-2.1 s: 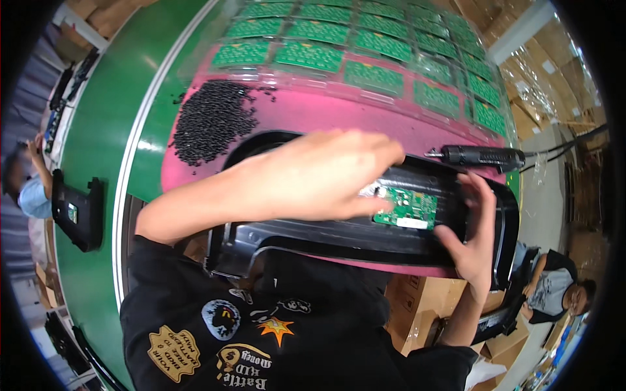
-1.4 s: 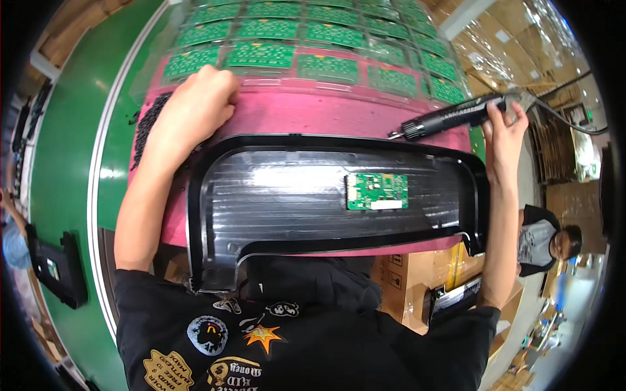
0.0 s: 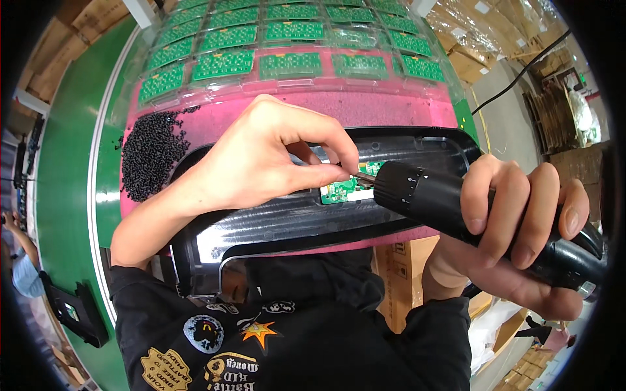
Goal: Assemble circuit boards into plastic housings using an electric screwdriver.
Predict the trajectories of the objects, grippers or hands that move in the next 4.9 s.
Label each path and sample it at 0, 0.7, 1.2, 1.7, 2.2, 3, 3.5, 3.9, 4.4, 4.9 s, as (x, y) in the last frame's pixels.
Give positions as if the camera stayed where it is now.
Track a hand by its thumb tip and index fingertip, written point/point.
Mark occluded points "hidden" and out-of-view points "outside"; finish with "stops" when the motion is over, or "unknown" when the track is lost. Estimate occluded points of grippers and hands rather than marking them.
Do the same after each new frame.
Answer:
black electric screwdriver: (474, 220) (478, 152) (464, 132) (456, 120) (451, 199) (439, 168) (420, 127) (419, 117) (447, 190) (440, 188)
left hand: (337, 175)/(346, 165) (308, 189)/(328, 179) (275, 189)/(309, 183) (271, 190)/(305, 184) (317, 204)/(326, 178) (286, 127)/(285, 118) (282, 133)/(281, 122) (283, 149)/(287, 135) (305, 169)/(309, 155) (304, 162)/(298, 155)
right hand: (553, 324)/(570, 225) (536, 164)/(463, 114) (504, 142)/(426, 107) (472, 132)/(404, 103) (573, 246)/(530, 175) (533, 202)/(425, 119) (434, 117)/(341, 95) (421, 110)/(329, 88) (544, 298)/(508, 160) (503, 269)/(396, 150)

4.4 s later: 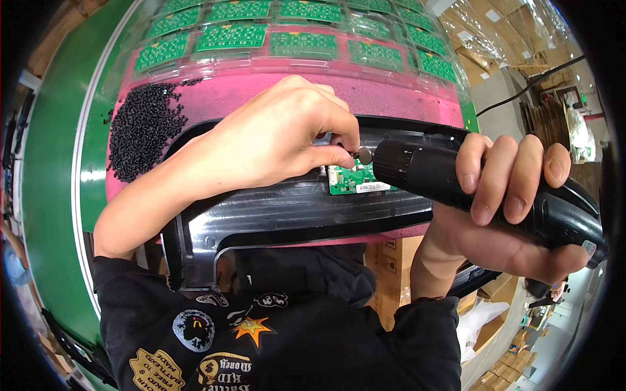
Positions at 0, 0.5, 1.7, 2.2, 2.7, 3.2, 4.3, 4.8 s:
black electric screwdriver: (484, 188) (471, 184) (497, 206) (514, 179) (492, 131) (491, 125) (439, 106) (439, 106)
black plastic housing: hidden hidden hidden hidden (517, 264) (517, 264) (482, 276) (475, 271)
left hand: (344, 157)/(350, 143) (341, 150)/(333, 141) (347, 180)/(353, 162) (343, 133)/(339, 82) (315, 103)/(322, 74) (323, 101)/(335, 65) unknown
right hand: (571, 291)/(558, 173) (551, 265)/(466, 149) (575, 301)/(561, 181) (575, 218)/(512, 138) (498, 155)/(477, 121) (522, 121)/(476, 101) (485, 243)/(495, 253) (466, 258)/(473, 269)

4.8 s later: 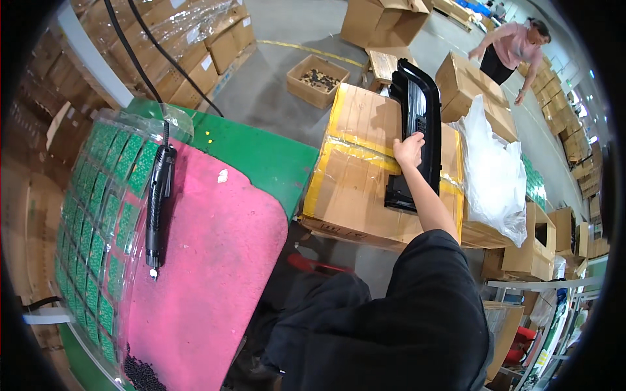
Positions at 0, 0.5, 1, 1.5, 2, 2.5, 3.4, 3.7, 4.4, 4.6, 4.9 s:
black plastic housing: (419, 132) (413, 122) (258, 236) (212, 286) (213, 302) stops
green circuit board: hidden hidden hidden (146, 170) (136, 135) (116, 273) (199, 280) (199, 279) (193, 283) stops
left hand: outside outside (163, 358)/(128, 327) (159, 302)/(149, 295) (152, 307)/(136, 288) (162, 319)/(117, 265) (207, 314)/(178, 284) (208, 311)/(178, 282) (160, 301)/(141, 284) (129, 339)/(114, 324) (151, 355)/(138, 343)
right hand: (397, 141)/(414, 136) (401, 132)/(408, 137) (335, 210)/(332, 202) (145, 157)/(130, 147) (128, 113)/(127, 115) (91, 256)/(87, 259) (231, 260)/(198, 241) (232, 259)/(200, 239) (230, 238)/(194, 211) (213, 165)/(190, 139) (206, 110)/(196, 93)

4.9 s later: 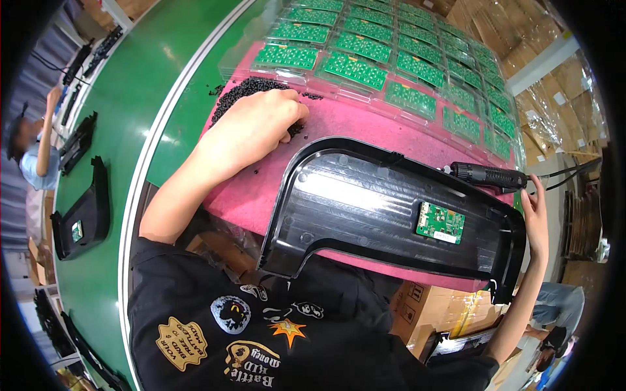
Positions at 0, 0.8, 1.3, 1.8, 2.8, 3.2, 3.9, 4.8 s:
black electric screwdriver: (487, 176) (528, 195) (530, 281) (521, 303) (534, 258) (538, 233) (535, 216) (526, 265)
left hand: (282, 136)/(298, 118) (432, 166)/(444, 156) (455, 203)/(462, 196) (449, 231)/(458, 221) (448, 208)/(457, 201) (421, 225)/(426, 216) (399, 213)/(409, 208) (454, 210)/(462, 205)
right hand: (526, 192)/(533, 176) (583, 205)/(564, 165) unknown

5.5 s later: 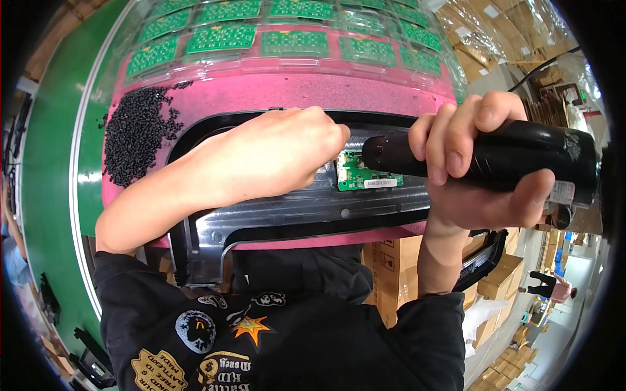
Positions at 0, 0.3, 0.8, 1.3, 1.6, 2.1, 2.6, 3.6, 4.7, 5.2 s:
black electric screwdriver: (479, 156) (468, 144) (457, 134) (461, 134) (460, 135) (441, 94) (455, 115) (461, 111) (449, 86) (447, 83)
left hand: (318, 158)/(311, 149) (317, 156)/(312, 146) (311, 157)/(316, 146) (323, 156)/(323, 142) (322, 153)/(317, 142) (317, 148)/(321, 139) (322, 152)/(320, 141) (348, 148)/(345, 136) (336, 144)/(336, 133) (339, 138)/(338, 126)
right hand: (566, 198)/(486, 107) (552, 166)/(460, 94) (537, 139)/(439, 86) (540, 135)/(444, 82) (531, 137)/(453, 79) (417, 54)/(419, 44) (444, 74)/(441, 59) (440, 71)/(437, 46) (408, 50)/(417, 35) (415, 48)/(421, 36)

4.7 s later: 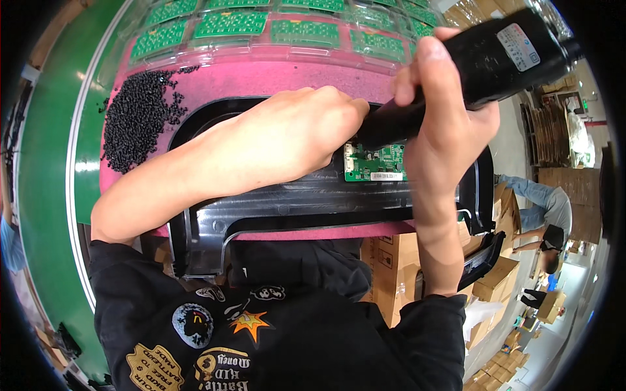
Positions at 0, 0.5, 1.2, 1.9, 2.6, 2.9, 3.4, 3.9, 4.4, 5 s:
black electric screwdriver: (462, 80) (461, 76) (490, 165) (483, 185) (469, 186) (472, 162) (487, 173) (497, 198) (502, 216) (518, 183)
left hand: (345, 134)/(345, 123) (348, 128)/(347, 115) (359, 139)/(361, 123) (338, 140)/(352, 128) (334, 145)/(352, 129) (330, 150)/(360, 130) (337, 181)/(358, 155) (367, 169)/(378, 160) (367, 171)/(382, 165) (394, 195)/(380, 101)
right hand: (425, 42)/(432, 29) (431, 41)/(436, 30) (581, 180)/(566, 141) (515, 181)/(490, 130) (475, 194)/(465, 130) (444, 170)/(434, 115) (518, 170)/(488, 125) (576, 208)/(564, 170) (574, 271)/(575, 218) (540, 167)/(525, 137)

